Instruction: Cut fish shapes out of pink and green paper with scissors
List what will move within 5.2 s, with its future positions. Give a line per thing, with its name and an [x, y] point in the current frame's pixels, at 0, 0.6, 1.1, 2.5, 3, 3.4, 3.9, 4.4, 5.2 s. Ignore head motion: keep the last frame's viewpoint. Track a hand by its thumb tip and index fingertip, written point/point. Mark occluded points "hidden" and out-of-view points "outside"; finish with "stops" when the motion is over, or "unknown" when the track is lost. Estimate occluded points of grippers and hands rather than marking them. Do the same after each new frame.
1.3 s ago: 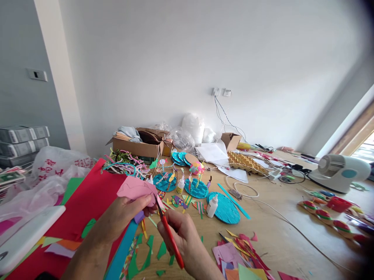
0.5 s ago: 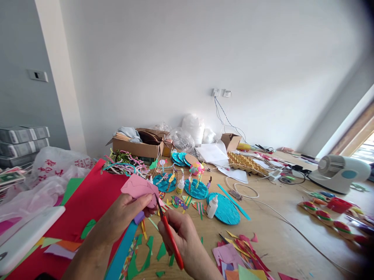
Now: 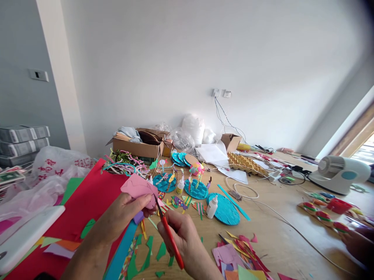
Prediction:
pink paper with fish drawing: [140, 188] [141, 189] [141, 189] [142, 191] [145, 193] [146, 194] [147, 195] [144, 192] [143, 191]
left hand: [150, 196]/[153, 205] [151, 195]/[151, 207] [149, 193]/[149, 203] [150, 194]/[148, 205] [154, 192]/[155, 202] [156, 195]/[156, 206] [157, 194]/[157, 204] [157, 195]/[150, 212] [154, 194]/[148, 214]

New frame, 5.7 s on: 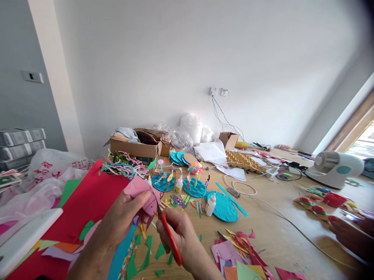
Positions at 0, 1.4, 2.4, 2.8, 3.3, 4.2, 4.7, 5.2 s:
red-handled scissors: [166, 228] [169, 230] [167, 229] [168, 229] [165, 230] [165, 229] [166, 227] [198, 202]
pink paper with fish drawing: [142, 190] [146, 192] [143, 194] stops
left hand: [153, 192]/[149, 211] [156, 193]/[152, 214] [154, 194]/[149, 207] [155, 195]/[149, 208] [153, 196]/[147, 212] [156, 199]/[150, 213] [157, 196]/[152, 207] [151, 195]/[151, 190]
right hand: [153, 221]/[163, 235] [154, 218]/[161, 233] [156, 221]/[165, 235] [156, 222]/[165, 236] [153, 223]/[164, 237] [151, 221]/[163, 235] [153, 218]/[163, 232] [178, 201]/[187, 208]

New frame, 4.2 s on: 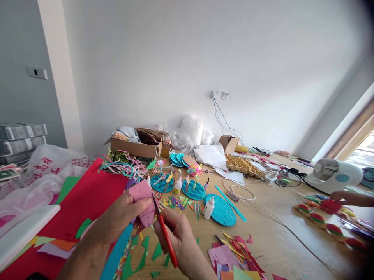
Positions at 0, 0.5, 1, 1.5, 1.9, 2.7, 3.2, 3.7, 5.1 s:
red-handled scissors: [164, 229] [165, 228] [198, 203] [181, 187] [194, 185] [164, 240] [165, 238] [167, 239] [169, 242]
pink paper with fish drawing: [143, 197] [145, 197] [143, 195] [159, 196] [165, 182] [149, 187] [152, 189] [154, 192] [158, 196]
left hand: [155, 199]/[149, 213] [157, 195]/[151, 207] [151, 194]/[150, 190] [156, 201]/[155, 189] [162, 190]/[160, 196] [149, 188]/[146, 196] [151, 189]/[150, 198] [154, 193]/[150, 203] [157, 196]/[155, 207]
right hand: [150, 221]/[161, 236] [152, 217]/[161, 233] [177, 202]/[186, 209] [164, 194]/[174, 189] [176, 183]/[184, 185] [151, 232]/[159, 248] [149, 229]/[156, 247] [150, 231]/[154, 246] [154, 235]/[165, 251]

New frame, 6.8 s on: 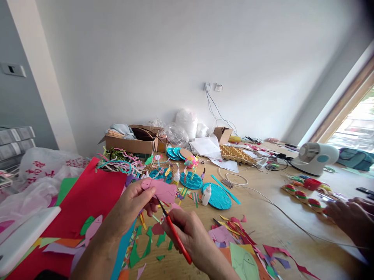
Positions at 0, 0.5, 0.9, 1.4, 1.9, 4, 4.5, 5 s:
red-handled scissors: [173, 229] [175, 224] [178, 220] [178, 222] [178, 223] [183, 226] stops
pink paper with fish drawing: [160, 190] [159, 184] [158, 186] [159, 187] [161, 190] [162, 196] stops
left hand: [160, 189]/[158, 199] [160, 186]/[155, 187] [161, 190]/[159, 193] [164, 189]/[157, 198] [166, 190]/[162, 199] [169, 194]/[165, 203] stops
right hand: [156, 221]/[172, 235] [161, 217]/[170, 231] [166, 207]/[168, 224] [168, 214]/[169, 231] [169, 212]/[169, 230] [174, 220]/[172, 235] stops

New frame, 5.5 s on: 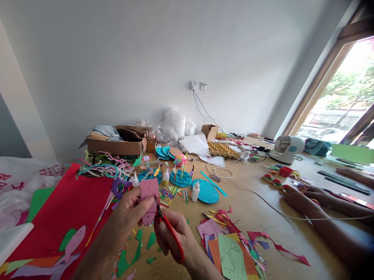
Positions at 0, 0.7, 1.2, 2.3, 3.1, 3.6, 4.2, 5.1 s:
pink paper with fish drawing: [149, 198] [148, 199] [148, 201] hidden [147, 208] stops
right hand: [162, 222]/[160, 236] [158, 220]/[160, 235] [157, 221]/[161, 236] [151, 226]/[164, 236] [153, 226]/[164, 236] [153, 226]/[163, 237] stops

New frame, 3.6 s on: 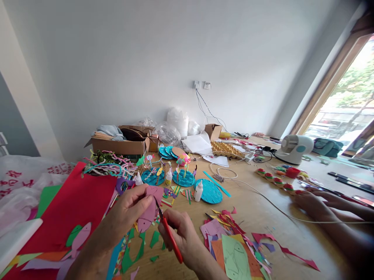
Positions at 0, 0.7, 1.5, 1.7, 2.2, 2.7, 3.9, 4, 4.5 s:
red-handled scissors: [168, 229] [168, 229] [168, 230] [167, 230] [166, 232] [169, 234] [174, 241] stops
pink paper with fish drawing: [150, 207] [149, 208] [150, 208] [149, 208] [150, 204] [157, 207] [163, 207] stops
left hand: [155, 195]/[150, 206] [152, 192]/[147, 205] [154, 192]/[150, 205] [153, 191]/[149, 203] [154, 189]/[152, 198] [158, 192]/[154, 202] [160, 193]/[152, 207] stops
right hand: [156, 225]/[166, 236] [157, 226]/[168, 236] [158, 225]/[168, 234] [158, 226]/[167, 236] [151, 219]/[156, 236] [153, 214]/[156, 233] [155, 216]/[161, 242] [156, 215]/[162, 243] [158, 217]/[161, 238]

